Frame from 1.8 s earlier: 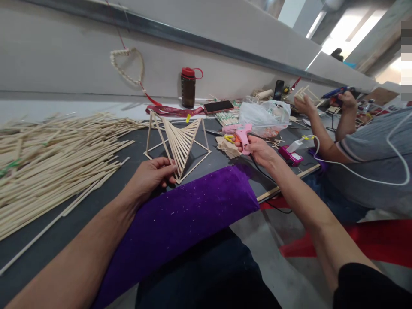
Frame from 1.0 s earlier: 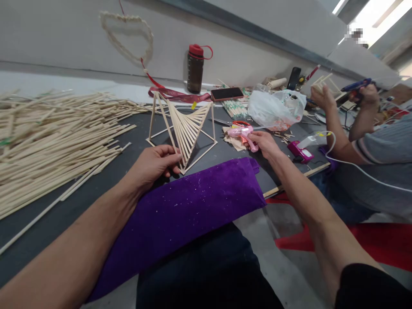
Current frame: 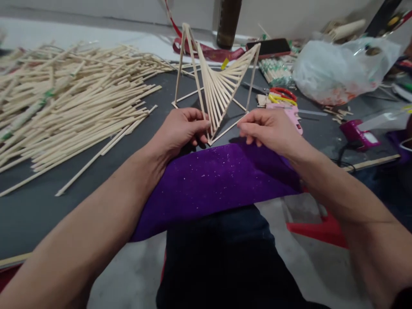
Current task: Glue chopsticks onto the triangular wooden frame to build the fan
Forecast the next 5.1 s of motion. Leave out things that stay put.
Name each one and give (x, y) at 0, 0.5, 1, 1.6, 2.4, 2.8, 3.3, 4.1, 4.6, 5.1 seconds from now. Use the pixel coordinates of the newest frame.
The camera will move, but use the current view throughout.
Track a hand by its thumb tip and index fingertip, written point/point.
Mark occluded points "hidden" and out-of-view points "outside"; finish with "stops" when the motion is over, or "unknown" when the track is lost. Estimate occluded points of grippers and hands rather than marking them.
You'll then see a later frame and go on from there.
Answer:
right hand: (243, 125)/(240, 129) (213, 142)/(219, 141) (215, 139)/(221, 141) (214, 142)/(219, 141) (217, 137)/(221, 141) (215, 141)/(219, 142) (217, 136)/(222, 142) (216, 136)/(222, 142) (219, 139)/(216, 137) (238, 108)/(233, 111)

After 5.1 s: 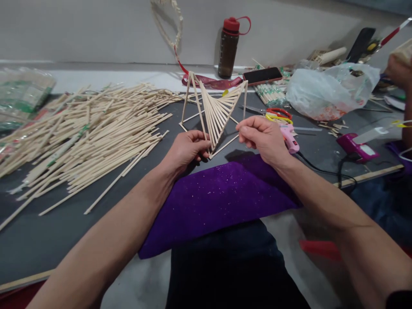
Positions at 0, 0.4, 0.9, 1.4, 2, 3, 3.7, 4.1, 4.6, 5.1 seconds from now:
triangular wooden frame with chopstick fan: (215, 113) (218, 112) (218, 112) (219, 112) (219, 113) (218, 112) (214, 115) (208, 118) stops
left hand: (213, 145)/(211, 143) (215, 147)/(213, 145) (215, 148)/(213, 146) (215, 147)/(213, 146) (214, 145)/(213, 144) (212, 146)/(211, 143) (201, 142)/(201, 140) (194, 144)/(195, 138) (188, 144)/(189, 137) (195, 151)/(192, 145)
right hand: (238, 132)/(234, 134) (219, 153)/(218, 152) (234, 137)/(237, 142) (263, 118)/(261, 117) (226, 149)/(224, 154) (220, 155)/(217, 158) (222, 153)/(218, 159) (251, 127)/(247, 127) (243, 135)/(238, 133) (238, 138)/(234, 134)

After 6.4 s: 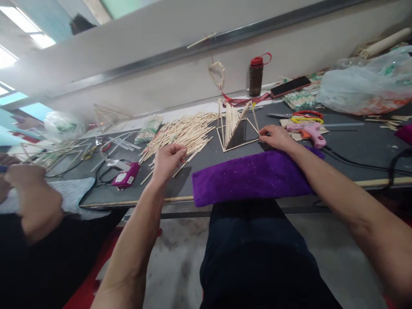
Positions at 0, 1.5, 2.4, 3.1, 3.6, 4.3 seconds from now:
single wooden chopstick: hidden (170, 153) (213, 167) (250, 174) (238, 175) (240, 179)
left hand: (186, 151)/(186, 151) (178, 159)/(178, 156) (194, 161)/(194, 163) (244, 208)/(241, 214) (231, 205)/(228, 213) (230, 205)/(227, 214)
right hand: (261, 137)/(260, 136) (268, 129)/(265, 131) (231, 179)/(224, 180) (259, 127)/(265, 142) (253, 139)/(254, 152) (259, 147)/(257, 155)

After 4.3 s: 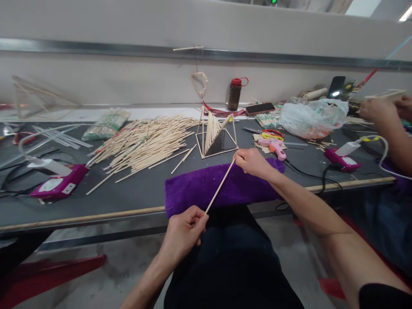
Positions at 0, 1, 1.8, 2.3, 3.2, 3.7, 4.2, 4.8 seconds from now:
single wooden chopstick: (220, 187) (221, 189) (222, 188) (224, 181) (235, 186) (235, 187) (232, 182) (229, 130)
left hand: (209, 215)/(205, 225) (212, 217)/(208, 226) (215, 216)/(209, 226) (218, 209)/(211, 219) (229, 215)/(227, 224) (229, 217)/(227, 228) (231, 208)/(228, 219) (224, 163)/(221, 170)
right hand: (238, 157)/(236, 164) (239, 163)/(234, 166) (239, 160)/(235, 162) (278, 130)/(282, 131) (242, 149)/(242, 160) (249, 141)/(251, 151) (294, 109)/(291, 112) (234, 98)/(232, 98)

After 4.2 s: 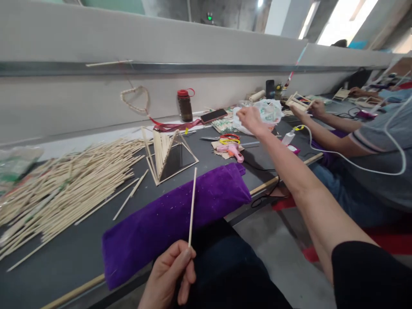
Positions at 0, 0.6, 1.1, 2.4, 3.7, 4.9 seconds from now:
single wooden chopstick: (192, 209) (171, 154) (145, 146) (148, 153) (151, 155) (154, 155)
left hand: (194, 244)/(195, 258) (176, 192)/(175, 200) (151, 179)/(154, 170) (158, 184)/(166, 176) (159, 184)/(165, 179) (159, 185)/(162, 181)
right hand: (239, 116)/(237, 119) (166, 119)/(166, 120) (130, 120)/(130, 118) (139, 133)/(139, 132) (141, 132)/(143, 132) unknown

